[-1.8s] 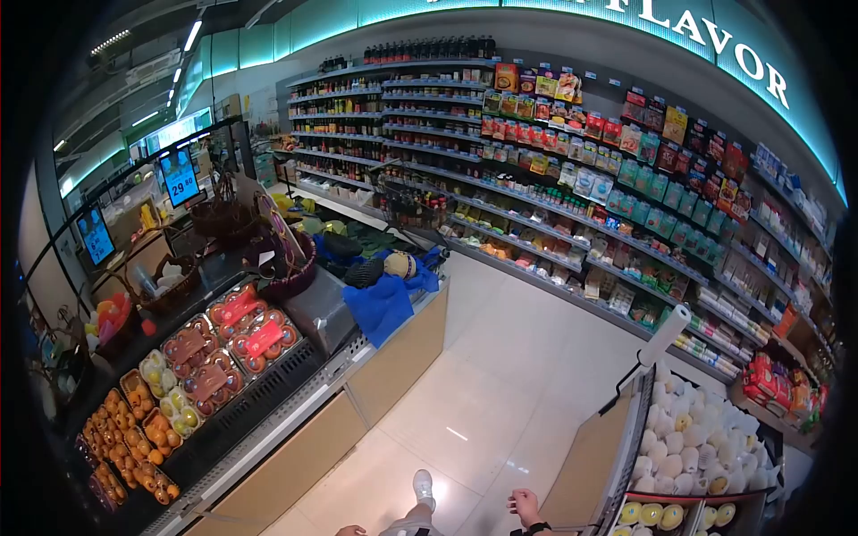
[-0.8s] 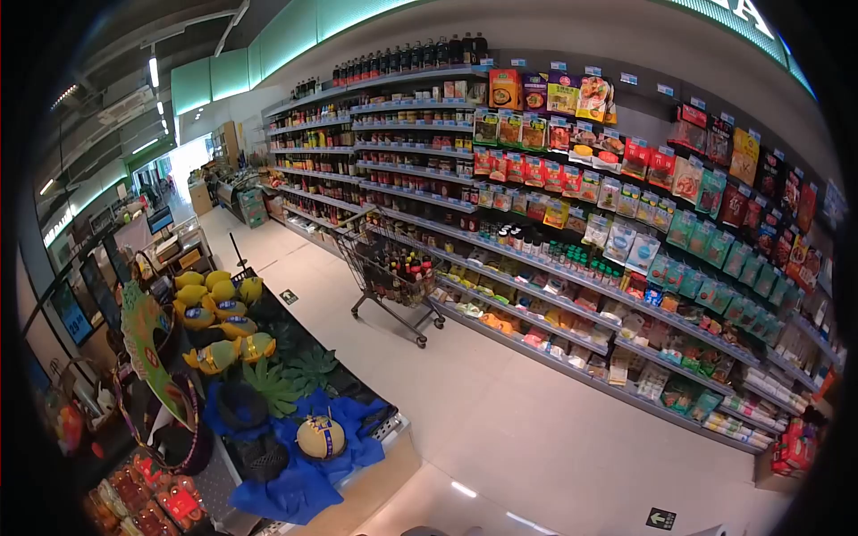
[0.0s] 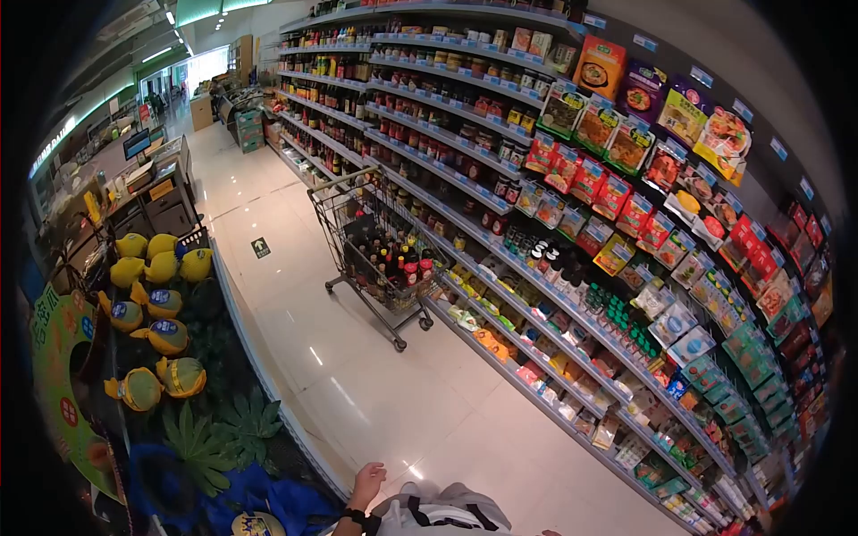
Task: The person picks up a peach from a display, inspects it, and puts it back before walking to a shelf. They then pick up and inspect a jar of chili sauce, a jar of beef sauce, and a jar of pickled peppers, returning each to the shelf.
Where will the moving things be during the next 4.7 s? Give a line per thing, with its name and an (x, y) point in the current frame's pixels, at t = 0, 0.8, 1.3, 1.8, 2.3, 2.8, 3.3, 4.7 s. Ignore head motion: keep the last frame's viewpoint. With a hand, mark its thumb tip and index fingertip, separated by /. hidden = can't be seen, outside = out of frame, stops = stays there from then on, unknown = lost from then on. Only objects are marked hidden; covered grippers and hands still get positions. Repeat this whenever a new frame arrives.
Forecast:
red-lidded chili sauce jar: (426, 265) (426, 265) (426, 265) (426, 265) (425, 264) (426, 264) (418, 225) (402, 189)
left hand: (385, 473)/(383, 467) (361, 391)/(361, 394) (344, 310)/(343, 313) (353, 309)/(351, 314) (381, 325)/(378, 328) (368, 317)/(360, 319) (395, 211)/(396, 215) (392, 171)/(409, 183)
right hand: (544, 520)/(540, 520) (474, 329)/(472, 331) (475, 300)/(476, 301) (428, 253)/(431, 247) (427, 260)/(426, 249) (426, 257)/(427, 250) (420, 205)/(419, 206) (412, 166)/(405, 166)

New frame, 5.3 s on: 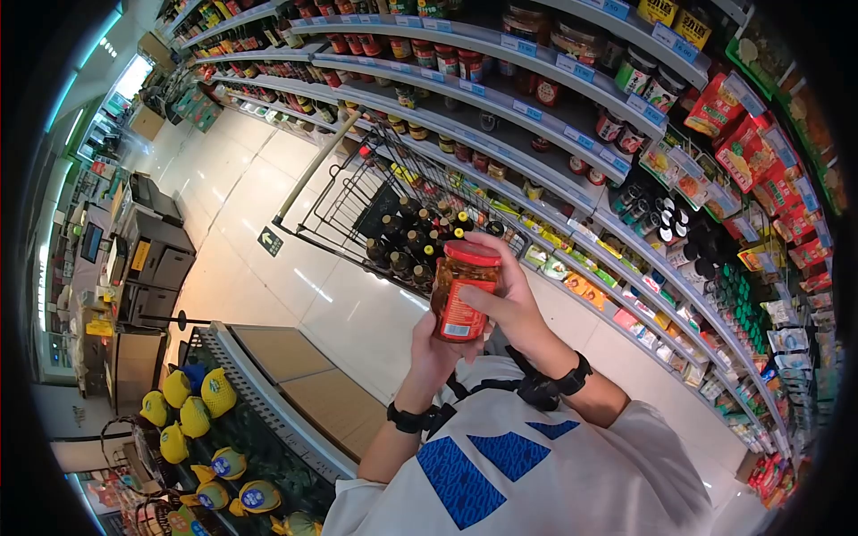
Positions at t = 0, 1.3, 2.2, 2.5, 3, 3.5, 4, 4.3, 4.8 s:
red-lidded chili sauce jar: (465, 292) (477, 303) (493, 284) (497, 269) (584, 207) (594, 184) stops
left hand: (420, 307)/(474, 294) (486, 358)/(428, 265) (486, 323)/(482, 296) (491, 309)/(482, 276) (439, 344)/(422, 323) (417, 372)/(407, 368) (421, 370)/(416, 371) (419, 373)/(415, 372) (413, 380)/(410, 378)
right hand: (461, 293)/(470, 237) (477, 334)/(492, 309) (492, 283)/(509, 239) (484, 300)/(485, 251) (566, 214)/(581, 199) (586, 187)/(599, 178) (584, 188)/(592, 182) (586, 188)/(593, 183) (564, 240)/(566, 245)

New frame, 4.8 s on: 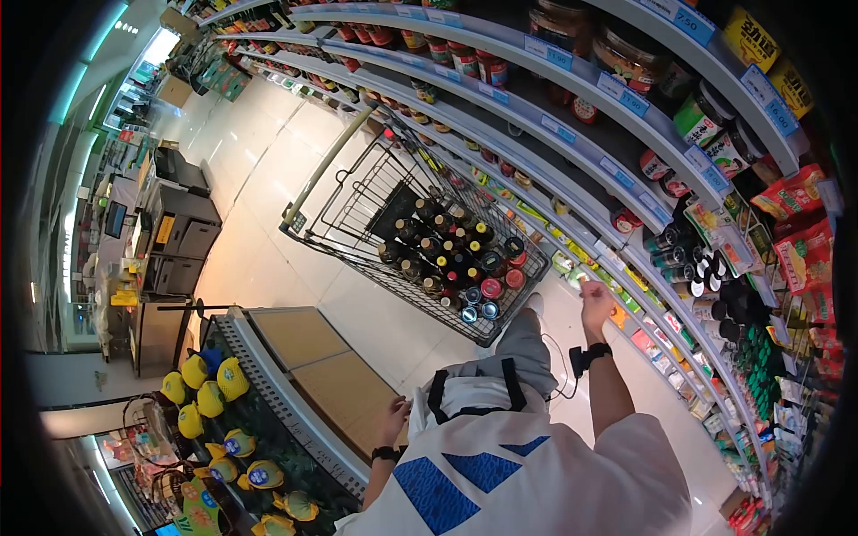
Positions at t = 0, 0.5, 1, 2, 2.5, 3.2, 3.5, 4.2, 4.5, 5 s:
red-lidded chili sauce jar: (491, 289) (491, 289) (490, 288) (508, 275) (536, 346) (526, 366) (498, 383) (504, 377) (520, 389) (559, 399)
left hand: (408, 401)/(406, 396) (405, 414)/(405, 410) (422, 440)/(429, 442) (439, 331)/(436, 307) (501, 388)/(522, 341) (501, 434)/(518, 374) (442, 427)/(510, 410) (491, 439)/(494, 397) (505, 452)/(477, 399) (511, 457)/(525, 413)
right hand: (583, 282)/(584, 286) (486, 334)/(485, 334) (489, 298)/(498, 275) (495, 293)/(522, 254) (542, 361)/(557, 310) (506, 434)/(526, 361) (499, 430)/(503, 366) (497, 435)/(500, 379) (520, 435)/(517, 379) (563, 460)/(541, 390)

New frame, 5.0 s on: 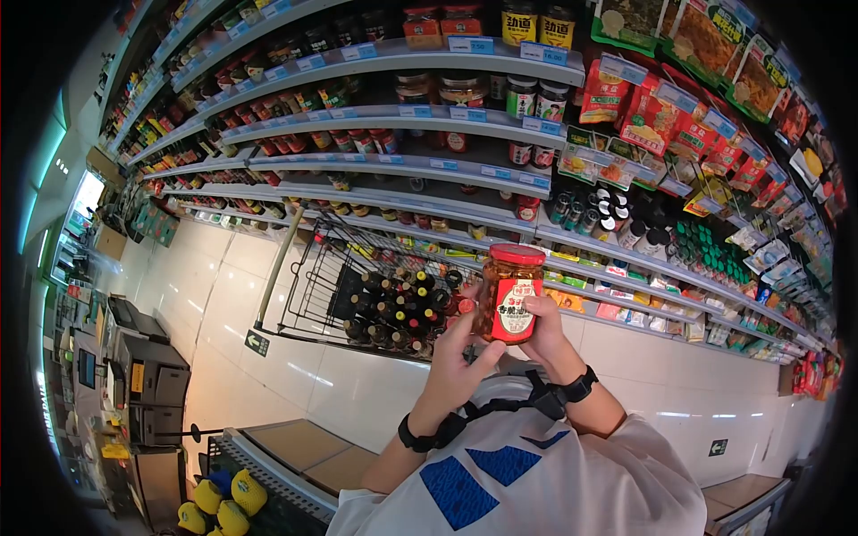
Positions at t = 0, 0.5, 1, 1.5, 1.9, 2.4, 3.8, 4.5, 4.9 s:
red-lidded chili sauce jar: (511, 293) (514, 298) (507, 292) (500, 287) (475, 296) (474, 298) (499, 206) stops
left hand: (501, 346)/(492, 311) (503, 335)/(475, 297) (496, 330)/(491, 305) (495, 317)/(498, 312) (478, 317)/(485, 303) (479, 322)/(457, 295) (451, 339)/(425, 333) (440, 351)/(413, 344) (430, 347)/(406, 342)
right hand: (524, 296)/(485, 274) (529, 316)/(494, 262) (525, 292)/(498, 259) (515, 274)/(493, 273) (477, 302)/(486, 253) (474, 311)/(466, 261) (502, 211)/(499, 194) stops

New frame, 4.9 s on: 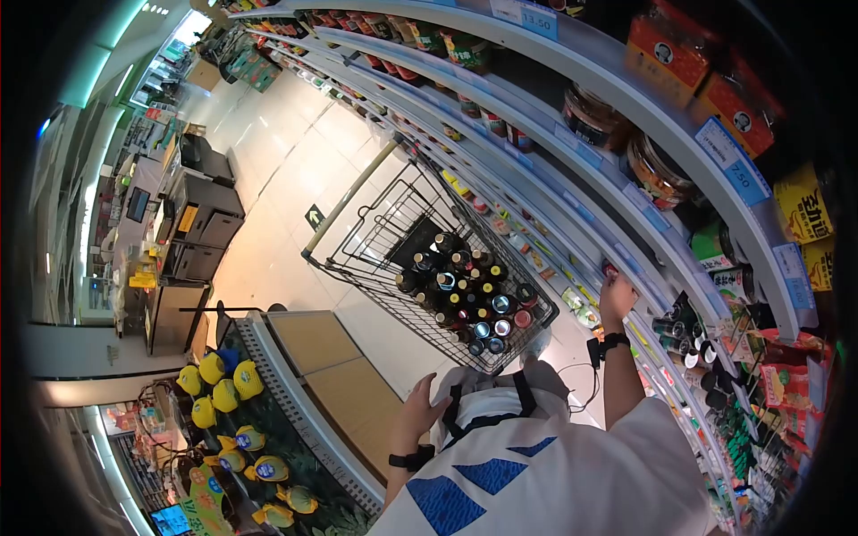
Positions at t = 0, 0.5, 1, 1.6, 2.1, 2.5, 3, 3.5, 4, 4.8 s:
black-lidded beef sauce jar: (526, 295) (526, 295) (526, 295) (524, 286) (518, 320) (458, 370) (432, 445) (437, 528) outside outside
left hand: (449, 400)/(433, 376) (395, 361)/(392, 340) (382, 367)/(381, 355) (376, 419)/(377, 408) (396, 385)/(395, 377) (418, 384)/(424, 346) (422, 454)/(442, 437) (417, 518)/outside outside outside
right hand: (608, 277)/(616, 267) (553, 332)/(575, 318) (512, 324)/(527, 314) (514, 282)/(535, 286) (503, 322)/(521, 319) (453, 377)/(468, 365) (450, 461)/(450, 433) outside/(463, 518) outside outside

